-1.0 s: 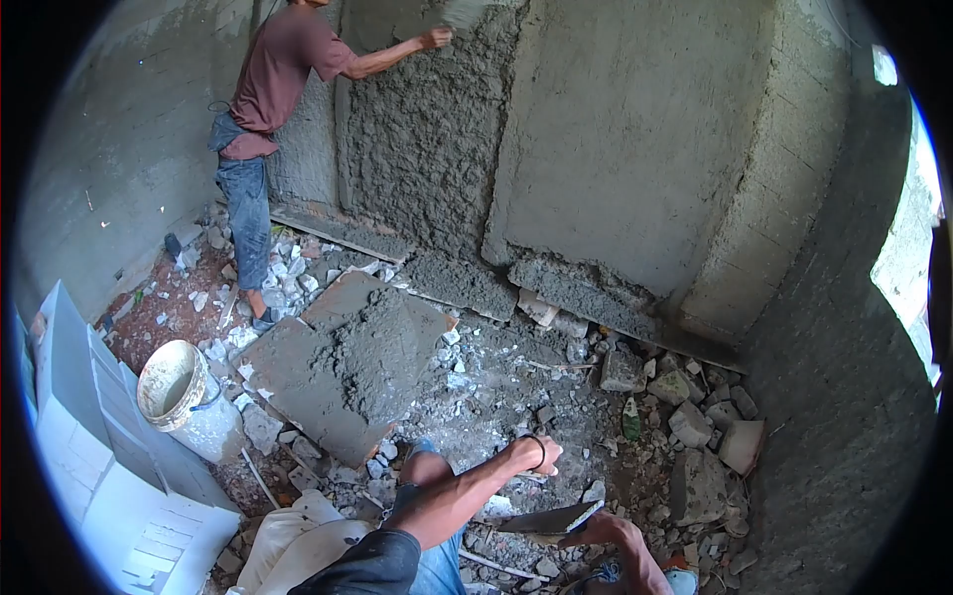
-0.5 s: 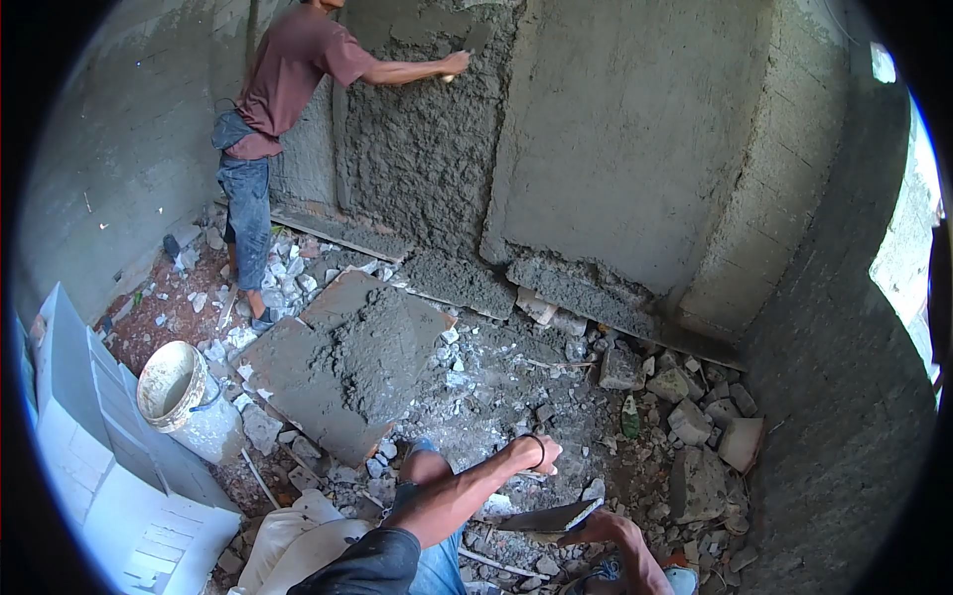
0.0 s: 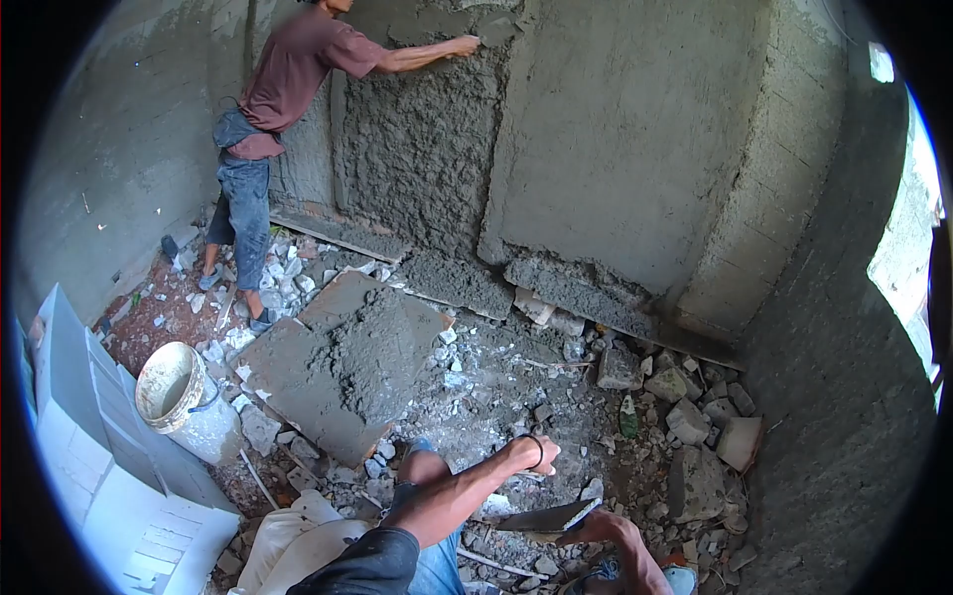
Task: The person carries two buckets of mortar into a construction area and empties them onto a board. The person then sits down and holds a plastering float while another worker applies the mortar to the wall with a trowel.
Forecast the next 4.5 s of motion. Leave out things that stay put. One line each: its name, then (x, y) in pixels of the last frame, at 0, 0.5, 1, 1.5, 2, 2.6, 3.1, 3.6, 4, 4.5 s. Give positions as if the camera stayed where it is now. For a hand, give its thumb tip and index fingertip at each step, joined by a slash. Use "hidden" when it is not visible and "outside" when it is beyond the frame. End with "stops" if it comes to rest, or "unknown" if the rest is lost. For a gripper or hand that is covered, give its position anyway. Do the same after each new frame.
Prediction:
right hand: (608, 558)/(597, 528) (601, 559)/(595, 526) (599, 556)/(596, 527) (603, 559)/(597, 524) (601, 554)/(590, 525) (558, 541)/(559, 517) (558, 541)/(563, 517) (573, 550)/(568, 515) (584, 564)/(584, 524) (595, 554)/(582, 527)

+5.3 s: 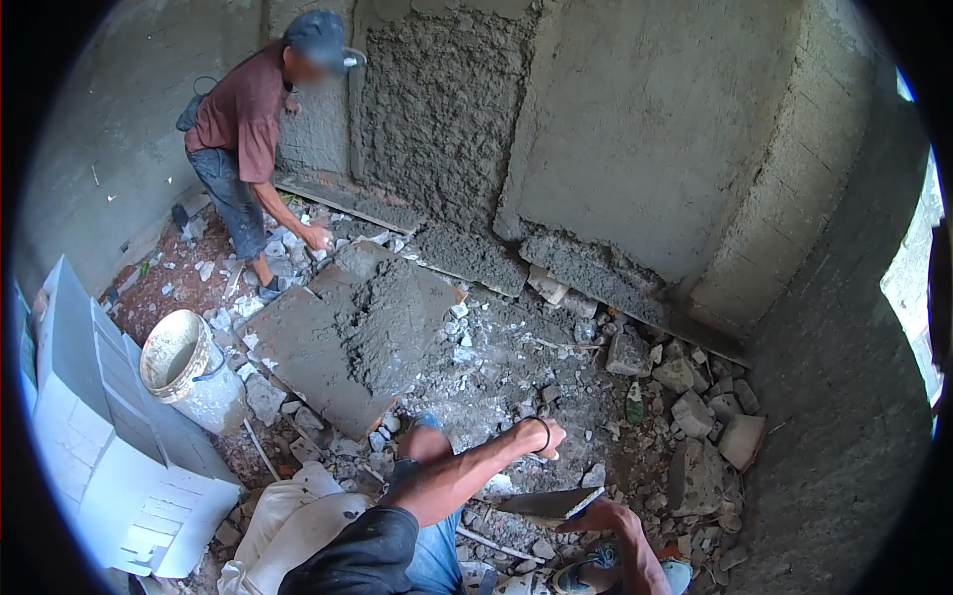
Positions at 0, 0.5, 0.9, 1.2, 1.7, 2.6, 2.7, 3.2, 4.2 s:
plastering float: (549, 504) (547, 505) (547, 506) (546, 505) (547, 505) (549, 506) (551, 505) (574, 506) (570, 502)
left hand: (553, 455)/(547, 442) (556, 456)/(549, 443) (556, 457)/(550, 443) (556, 459)/(550, 443) (555, 457)/(549, 443) (556, 458)/(552, 443) (557, 459)/(554, 442) (561, 461)/(565, 435) (562, 457)/(566, 432)
right hand: (593, 548)/(593, 519) (603, 552)/(597, 512) (606, 553)/(598, 512) (607, 553)/(599, 512) (600, 547)/(595, 512) (581, 531)/(587, 523) (577, 530)/(584, 522) (574, 536)/(577, 519) (574, 532)/(573, 516)

